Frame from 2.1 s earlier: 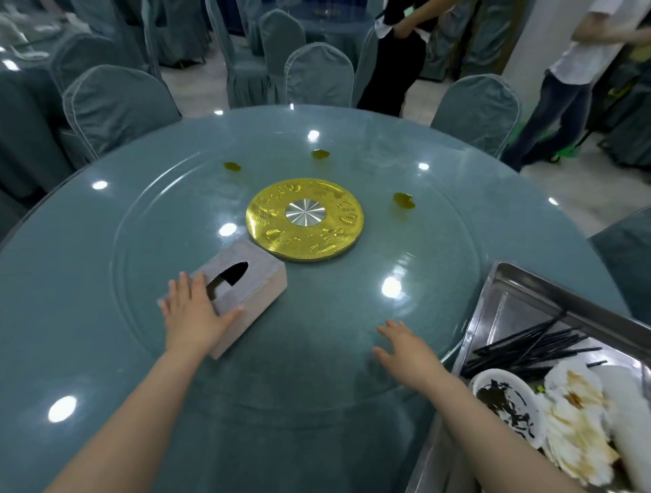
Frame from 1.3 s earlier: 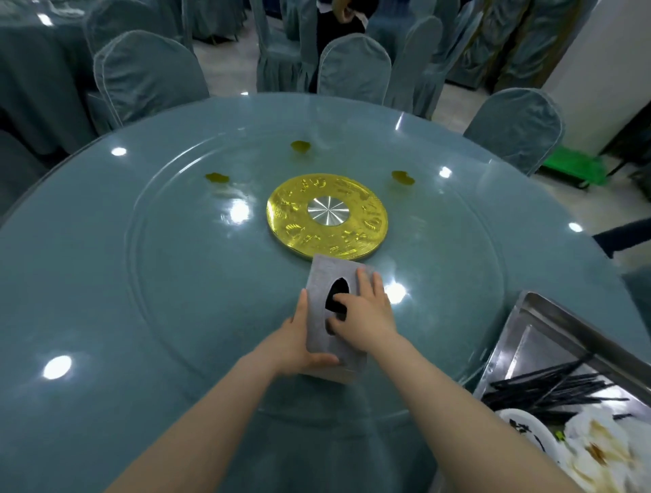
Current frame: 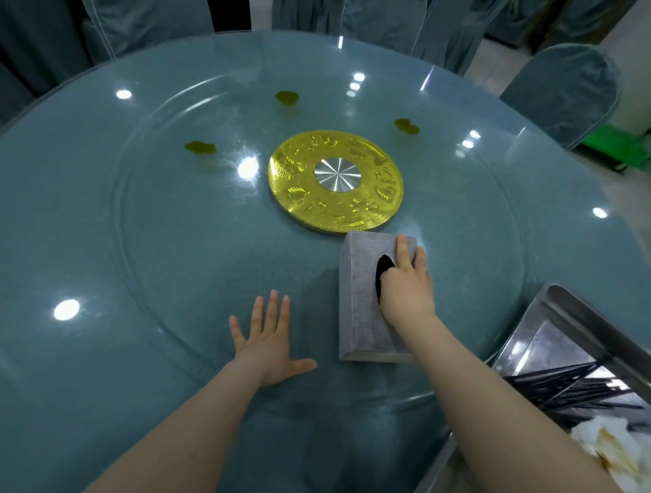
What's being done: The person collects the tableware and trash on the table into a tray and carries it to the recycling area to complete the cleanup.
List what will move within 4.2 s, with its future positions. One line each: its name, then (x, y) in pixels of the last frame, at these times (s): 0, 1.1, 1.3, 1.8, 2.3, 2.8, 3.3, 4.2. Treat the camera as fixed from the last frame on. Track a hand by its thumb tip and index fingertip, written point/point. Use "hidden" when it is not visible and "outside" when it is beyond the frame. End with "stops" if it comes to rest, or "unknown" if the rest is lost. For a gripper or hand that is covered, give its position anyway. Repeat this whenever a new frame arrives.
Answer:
white paper tissue: hidden hidden hidden (366, 285) (364, 284) (361, 286) (365, 287) (433, 321)
left hand: (318, 361)/(280, 295) (301, 358)/(270, 289) (299, 358)/(267, 288) (296, 356)/(264, 286) (290, 356)/(261, 285) (286, 355)/(257, 285) (286, 355)/(256, 284) (301, 356)/(274, 289)
right hand: (388, 284)/(385, 275) (378, 289)/(374, 274) (374, 287)/(370, 284) (382, 278)/(377, 278) (378, 284)/(377, 282) (374, 293)/(370, 292) (382, 269)/(379, 273) (504, 286)/(502, 277)

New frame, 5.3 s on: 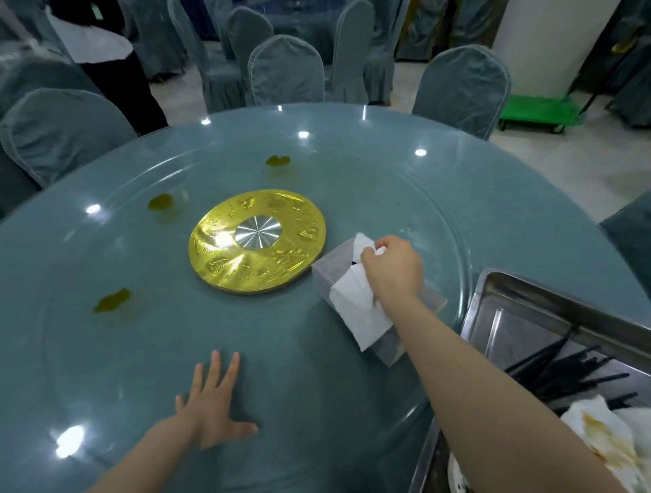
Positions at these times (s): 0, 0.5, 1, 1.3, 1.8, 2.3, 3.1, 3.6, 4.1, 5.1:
white paper tissue: (360, 307) (378, 323) (314, 484) (272, 484) (234, 432) (218, 412) (244, 406) (286, 397) (327, 337) (294, 386)
white paper tissue: (364, 247) (372, 259) (261, 396) (171, 443) (73, 470) (75, 473) (110, 470) (157, 479) (174, 410) (214, 432)
left hand: (258, 426)/(233, 349) (277, 402)/(255, 347) (265, 392)/(263, 373) (150, 429)/(152, 424) (35, 470)/(39, 460) (49, 450)/(56, 439) (111, 431)/(113, 399) (144, 445)/(140, 447) (136, 396)/(137, 379) (185, 433)/(177, 390)
right hand: (369, 247)/(373, 247) (404, 260)/(390, 273) (279, 386)/(272, 397) (270, 369)/(284, 387) (216, 378)/(230, 376) (190, 433)/(210, 384) (227, 415)/(266, 362) (300, 405)/(285, 371) (323, 358)/(316, 338) (319, 415)/(284, 383)

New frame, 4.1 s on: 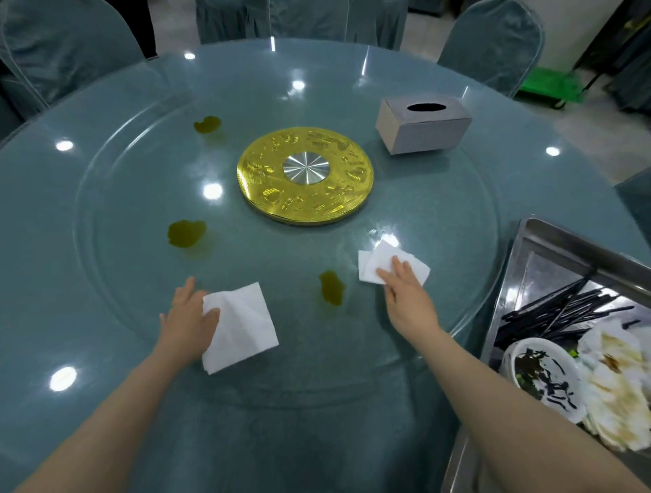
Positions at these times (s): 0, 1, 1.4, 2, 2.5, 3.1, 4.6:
white paper tissue: (392, 265) (359, 307) (384, 250) (331, 278) (332, 278) (340, 272) (408, 278)
white paper tissue: (239, 326) (285, 344) (284, 343) (281, 342) (282, 342) (284, 341) (260, 334)
left hand: (213, 309)/(208, 296) (265, 340)/(252, 305) (265, 341)/(249, 306) (264, 340)/(247, 303) (264, 340)/(248, 303) (265, 337)/(251, 302) (225, 322)/(225, 299)
right hand: (389, 283)/(378, 267) (384, 331)/(353, 303) (384, 272)/(377, 242) (333, 307)/(315, 284) (329, 297)/(306, 275) (341, 286)/(336, 287) (415, 291)/(408, 279)

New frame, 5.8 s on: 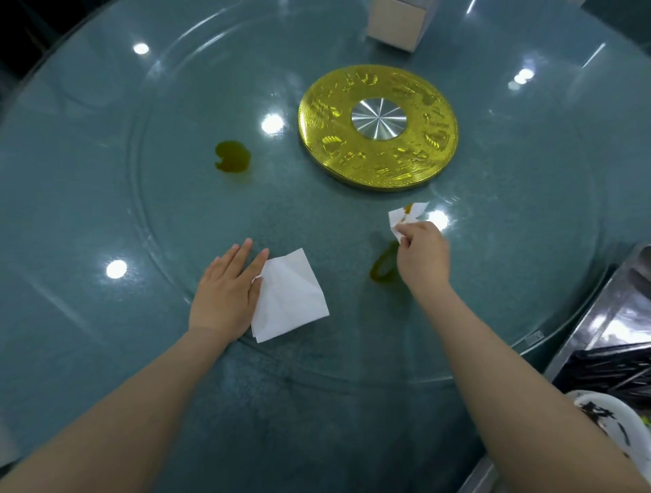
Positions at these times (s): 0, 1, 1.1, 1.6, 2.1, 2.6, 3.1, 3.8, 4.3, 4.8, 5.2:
white paper tissue: (407, 220) (430, 329) (484, 352) outside outside hidden hidden hidden hidden hidden hidden
white paper tissue: (289, 295) (305, 325) (322, 317) (520, 343) (568, 368) (481, 301) (473, 230) (395, 265) (470, 315) (513, 258) (467, 197)
left hand: (256, 276)/(260, 250) (284, 288)/(300, 267) (303, 287)/(322, 265) (528, 301)/(545, 302) (571, 307)/(553, 348) (380, 302)/(377, 277) (289, 314)/(267, 233) (323, 326)/(294, 250) (350, 336)/(342, 272) (249, 260)/(227, 226) (262, 232)/(242, 200)
right hand: (410, 238)/(399, 226) (431, 341)/(420, 322) (476, 362)/(467, 336) outside (554, 403)/(557, 385) (496, 313)/(501, 322) (472, 258)/(476, 259) (407, 293)/(386, 258) (477, 348)/(463, 305) (495, 275)/(498, 255) (454, 216)/(453, 195)

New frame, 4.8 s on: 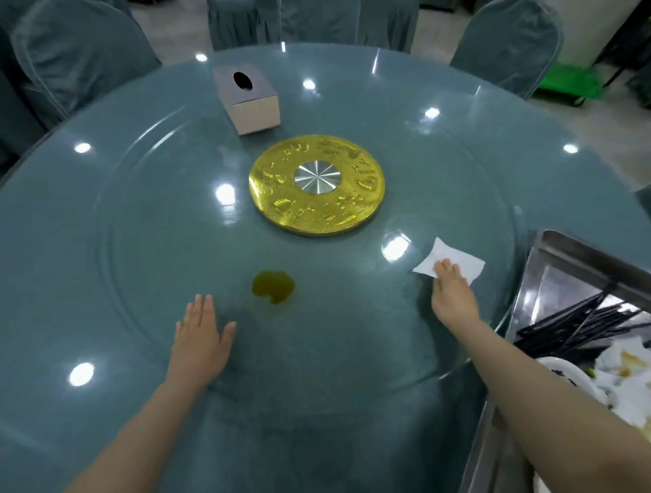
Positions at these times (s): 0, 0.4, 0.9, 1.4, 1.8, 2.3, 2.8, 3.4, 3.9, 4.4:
white paper tissue: (450, 263) (401, 224) (366, 267) (341, 299) (335, 302) (313, 313) (354, 249) (288, 305) (386, 249) (324, 270)
left hand: (230, 322)/(204, 296) (237, 293)/(213, 270) (274, 307)/(245, 284) (290, 310)/(254, 287) (285, 310)/(251, 285) (278, 309)/(245, 284) (279, 309)/(245, 283) (261, 315)/(242, 280) stops
right hand: (440, 280)/(438, 264) (396, 241)/(391, 224) (364, 287)/(354, 267) (335, 319)/(329, 299) (318, 318)/(321, 284) (323, 310)/(309, 306) (367, 251)/(359, 243) (307, 320)/(291, 312) (393, 260)/(389, 257) (335, 286)/(327, 279)

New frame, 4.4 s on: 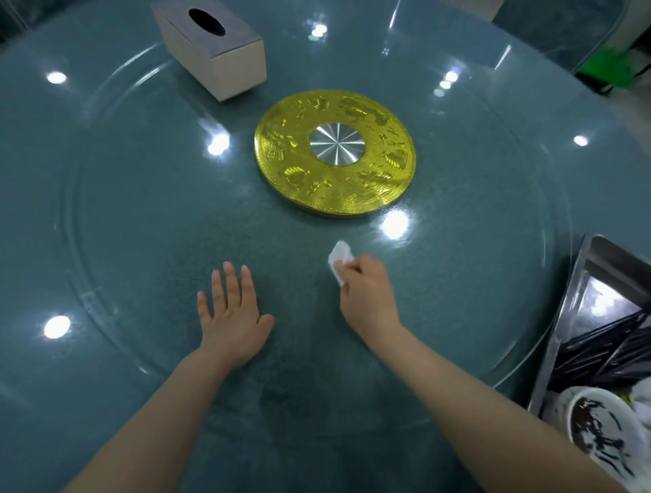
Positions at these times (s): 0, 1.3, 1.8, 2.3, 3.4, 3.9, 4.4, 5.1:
white paper tissue: (341, 260) (325, 308) (440, 396) outside hidden hidden hidden hidden
metal tray with dirty dishes: (605, 366) (605, 366) (605, 366) (605, 366) (540, 441) (528, 436) (565, 487) outside
left hand: (263, 311)/(240, 264) (270, 323)/(259, 282) (269, 392)/(284, 356) (447, 446)/(486, 436) (549, 430)/(540, 398) (538, 445)/(573, 396) (590, 483)/(635, 434) outside
right hand: (353, 281)/(343, 272) (344, 326)/(322, 310) (450, 410)/(435, 384) outside outside outside outside unknown

